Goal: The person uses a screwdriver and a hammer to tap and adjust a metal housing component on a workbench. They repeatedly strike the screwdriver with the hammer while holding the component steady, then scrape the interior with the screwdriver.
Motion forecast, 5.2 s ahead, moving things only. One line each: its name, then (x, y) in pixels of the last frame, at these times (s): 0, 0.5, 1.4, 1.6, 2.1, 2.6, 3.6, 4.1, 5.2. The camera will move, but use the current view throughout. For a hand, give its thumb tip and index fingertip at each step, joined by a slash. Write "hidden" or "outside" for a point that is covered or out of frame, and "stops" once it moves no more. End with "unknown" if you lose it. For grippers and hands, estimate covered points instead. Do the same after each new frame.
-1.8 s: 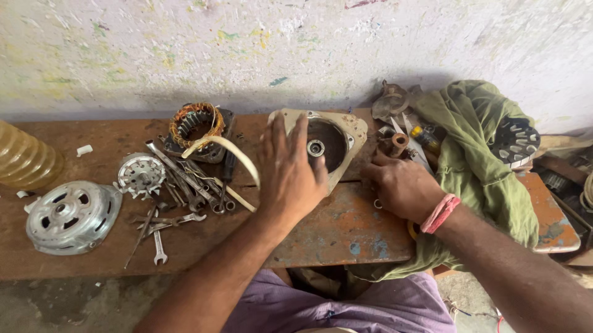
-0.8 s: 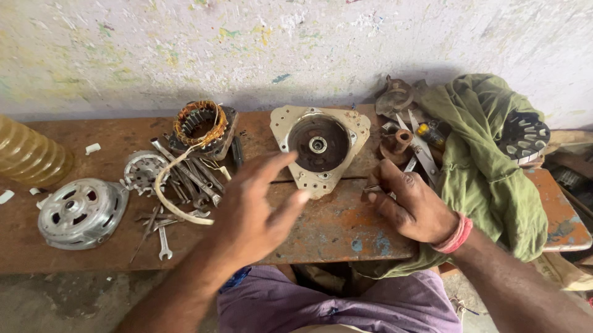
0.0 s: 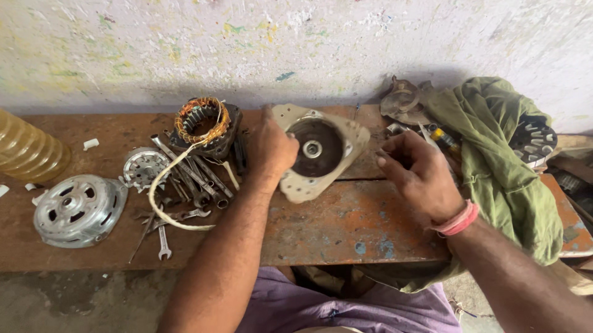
green cloth: (498, 168) (498, 168) (498, 168) (498, 168) (498, 168) (498, 168) (494, 159) (511, 170) (508, 154)
small flat abrasive strip: (382, 154) (356, 155) (345, 166) (346, 160) (344, 182) (349, 156) (369, 200) stops
left hand: (292, 139)/(264, 107) (330, 128)/(285, 93) (331, 133)/(320, 101) (330, 132)/(321, 104) (332, 132)/(320, 102) (334, 133)/(322, 104) (334, 132)/(311, 99) stops
right hand: (382, 163)/(387, 155) (357, 154)/(356, 144) (348, 162)/(343, 154) (352, 158)/(342, 154) (350, 185)/(339, 169) (357, 163)/(348, 153) (518, 191)/(534, 183) (544, 143)/(553, 136) (489, 198)/(487, 182)

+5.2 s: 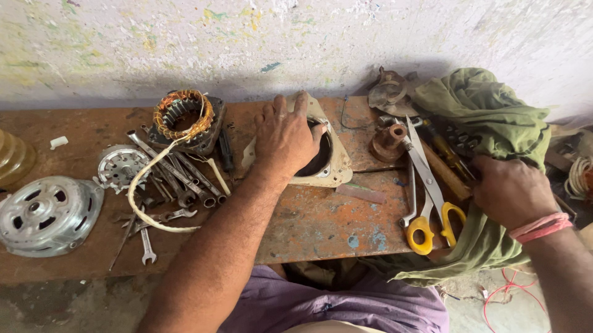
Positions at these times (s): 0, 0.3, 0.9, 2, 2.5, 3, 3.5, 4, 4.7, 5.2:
yellow and black screwdriver: (443, 148) (443, 148) (446, 153) (421, 74) (397, 105) (395, 100) (397, 88) (394, 101) (385, 108) (370, 116)
left hand: (324, 129)/(300, 92) (323, 129)/(299, 92) (324, 128)/(300, 92) (341, 128)/(343, 114) (334, 138)/(293, 87) (335, 140)/(288, 87) stops
right hand: (477, 187)/(474, 171) (467, 192)/(472, 169) (466, 179)/(470, 168) (348, 116)/(346, 112) (345, 147)/(344, 142) (346, 140)/(349, 141) (341, 140)/(342, 144) (342, 141)/(342, 140) (340, 147)/(340, 150) (338, 161)/(339, 166)

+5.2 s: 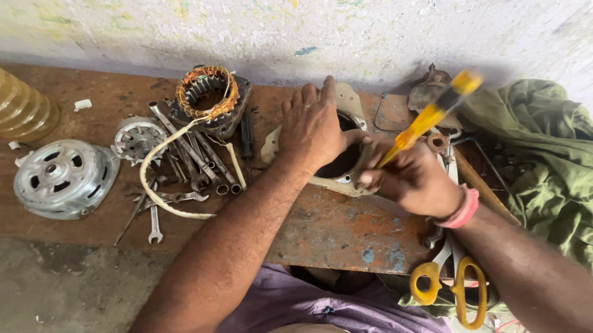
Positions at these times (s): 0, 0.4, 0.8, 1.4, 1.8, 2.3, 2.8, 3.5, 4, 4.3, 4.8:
yellow and black screwdriver: (422, 125) (453, 115) (437, 119) (445, 112) (454, 121) (450, 129) (465, 157) (493, 149) (486, 151) stops
yellow-handled scissors: (449, 250) (449, 250) (449, 250) (449, 250) (449, 250) (449, 250) (449, 250) (449, 250) (466, 251) (514, 259) (455, 209)
left hand: (367, 137)/(324, 75) (368, 137)/(322, 74) (368, 137)/(323, 74) (368, 135)/(321, 73) (357, 126)/(314, 78) (358, 133)/(334, 85) (348, 132)/(332, 95) (335, 120)/(331, 92) (349, 118)/(340, 89) (348, 116)/(344, 99) (351, 116)/(347, 102)
right hand: (371, 168)/(370, 174) (379, 148)/(382, 151) (372, 156)/(371, 157) (375, 155)/(375, 158) (382, 146)/(388, 149) (381, 145)/(388, 146) (388, 142)/(391, 140) (498, 175)/(505, 167) (465, 202)/(481, 184) (499, 208)/(515, 177) (398, 177)/(394, 157)

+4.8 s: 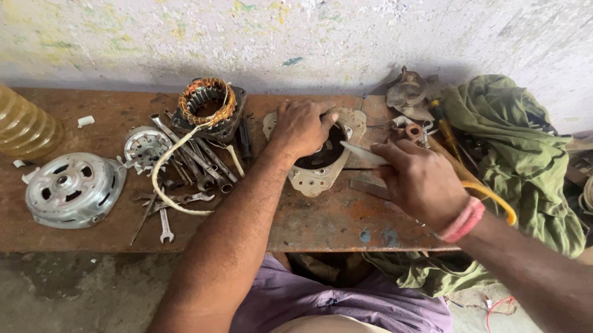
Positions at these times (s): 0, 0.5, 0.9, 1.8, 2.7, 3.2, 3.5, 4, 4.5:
yellow-handled scissors: (428, 179) (426, 166) (431, 181) (424, 168) (423, 201) (429, 168) (428, 182) (423, 170) (415, 194)
right hand: (381, 163)/(377, 147) (366, 146)/(376, 147) (369, 148)/(370, 158) (361, 154)/(369, 156) (367, 169)/(368, 171) (370, 147)/(374, 153) (370, 158)/(373, 163) (357, 153)/(369, 155) (357, 173)/(355, 166)

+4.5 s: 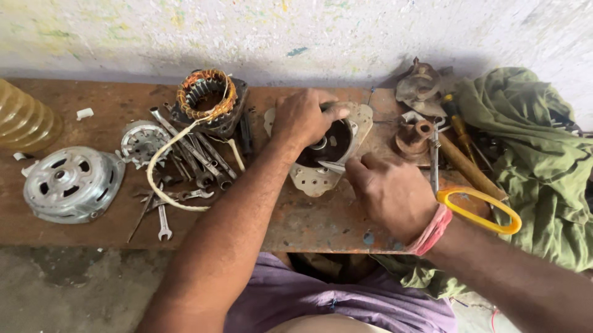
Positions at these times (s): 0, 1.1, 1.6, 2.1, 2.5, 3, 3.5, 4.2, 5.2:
yellow-handled scissors: (423, 194) (428, 179) (431, 181) (441, 160) (444, 164) (425, 194) (428, 198) (407, 212) (454, 177)
left hand: (350, 112)/(337, 101) (349, 108)/(335, 102) (350, 110)/(336, 100) (350, 110)/(338, 102) (350, 111)/(336, 102) (349, 111)/(337, 102) (352, 114)/(337, 96) (321, 112)/(287, 67) (331, 117)/(330, 82)
right hand: (361, 168)/(359, 160) (363, 153)/(368, 156) (359, 160)/(372, 160) (368, 138)/(376, 140) (374, 141)/(379, 145) (364, 163)/(363, 161) (357, 182)/(367, 180) (343, 188)/(351, 177) (391, 150)/(393, 152)

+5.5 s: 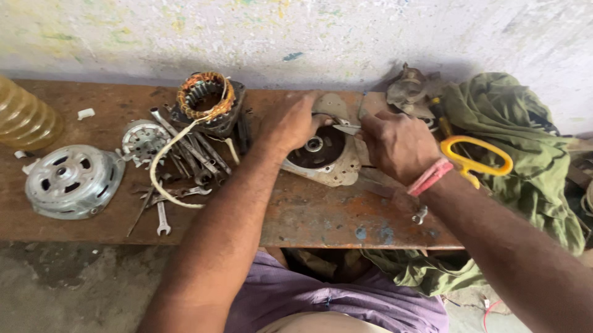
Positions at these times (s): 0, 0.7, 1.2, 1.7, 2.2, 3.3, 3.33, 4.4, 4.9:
yellow-handled scissors: (426, 151) (424, 173) (427, 162) (424, 158) (433, 162) (431, 176) (429, 170) (428, 181) (436, 183)
left hand: (330, 124)/(325, 94) (336, 122)/(329, 93) (335, 125)/(329, 96) (337, 124)/(329, 95) (337, 126)/(332, 96) (336, 124)/(329, 94) (336, 124)/(329, 94) (316, 109)/(290, 85) (333, 111)/(301, 76)
right hand: (367, 133)/(375, 135) (361, 158)/(363, 159) (371, 143)/(377, 155) (364, 141)/(367, 142) (373, 140)/(379, 154) (369, 159)/(373, 168) (368, 153)/(372, 159) (372, 149)/(377, 148) (381, 150)/(369, 142)

